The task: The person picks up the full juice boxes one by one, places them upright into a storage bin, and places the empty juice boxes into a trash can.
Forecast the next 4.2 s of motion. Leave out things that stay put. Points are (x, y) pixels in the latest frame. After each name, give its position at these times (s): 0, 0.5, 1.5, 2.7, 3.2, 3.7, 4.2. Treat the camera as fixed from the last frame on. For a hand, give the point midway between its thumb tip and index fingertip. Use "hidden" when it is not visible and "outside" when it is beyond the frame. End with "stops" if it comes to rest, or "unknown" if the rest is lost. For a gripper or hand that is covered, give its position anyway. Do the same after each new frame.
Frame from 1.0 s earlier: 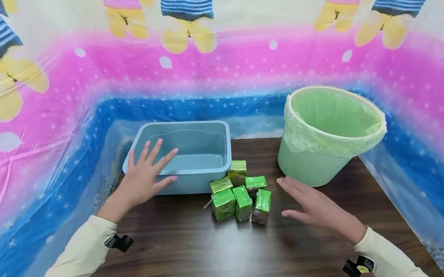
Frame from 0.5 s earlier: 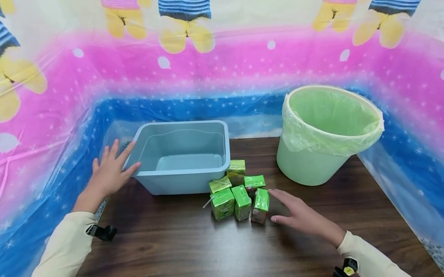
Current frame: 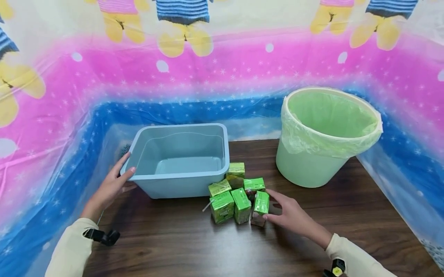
green and red juice box: (260, 209) (262, 207) (263, 173) (186, 114) (168, 121) (162, 136) (169, 147)
right hand: (257, 198) (258, 198) (262, 171) (189, 106) (167, 113) (162, 124) (166, 137)

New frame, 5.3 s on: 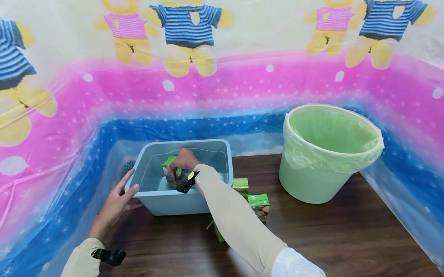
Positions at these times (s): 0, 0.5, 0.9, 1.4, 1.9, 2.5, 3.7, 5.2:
right hand: (174, 163) (175, 169) (174, 171) (171, 172) (166, 154) (163, 141) (249, 174) (256, 199)

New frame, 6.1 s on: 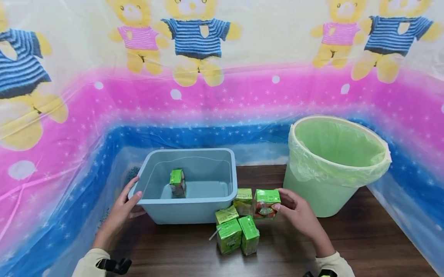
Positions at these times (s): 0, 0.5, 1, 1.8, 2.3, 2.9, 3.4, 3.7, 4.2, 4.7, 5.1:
green and red juice box: (266, 204) (264, 187) (257, 165) (225, 143) (199, 151) (192, 163) (195, 172) (197, 177) (195, 180) (199, 183) (202, 183)
right hand: (267, 194) (268, 178) (261, 157) (229, 134) (202, 142) (193, 154) (200, 163) (202, 166) (201, 169) (203, 173) (202, 174)

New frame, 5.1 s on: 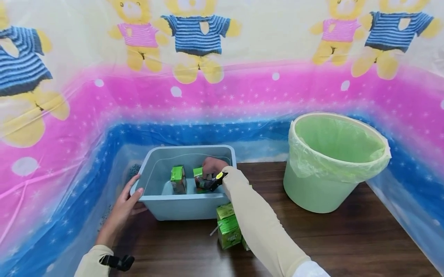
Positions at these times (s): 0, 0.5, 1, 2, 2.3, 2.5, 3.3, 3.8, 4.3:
green juice box: (246, 244) (246, 244) (246, 244) (246, 244) (246, 244) (246, 244) (246, 244) (255, 221) (255, 218)
right hand: (203, 170) (199, 168) (193, 153) (240, 160) (248, 177) (250, 187) (242, 215) stops

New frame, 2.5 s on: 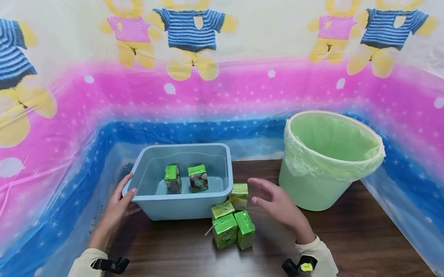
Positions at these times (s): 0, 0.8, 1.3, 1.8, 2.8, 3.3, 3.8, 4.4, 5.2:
green juice box: (245, 229) (245, 229) (249, 228) (249, 224) (249, 205) hidden (232, 188) (215, 176) (190, 174)
right hand: (245, 186) (237, 214) (235, 216) (235, 216) (240, 204) (242, 196) (239, 184) (213, 170) (183, 162)

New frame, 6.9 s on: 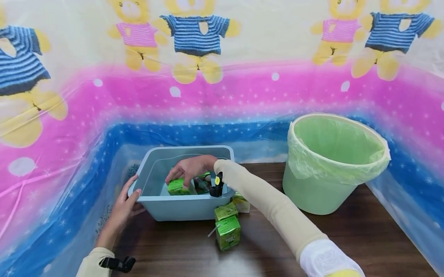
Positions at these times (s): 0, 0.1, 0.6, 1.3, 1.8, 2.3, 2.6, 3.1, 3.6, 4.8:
green juice box: (179, 188) (180, 189) (182, 188) (187, 188) (192, 189) (200, 188) stops
right hand: (173, 184) (174, 184) (177, 182) (182, 183) (184, 185) (182, 181) (179, 175) (183, 157) (197, 151) (331, 140)

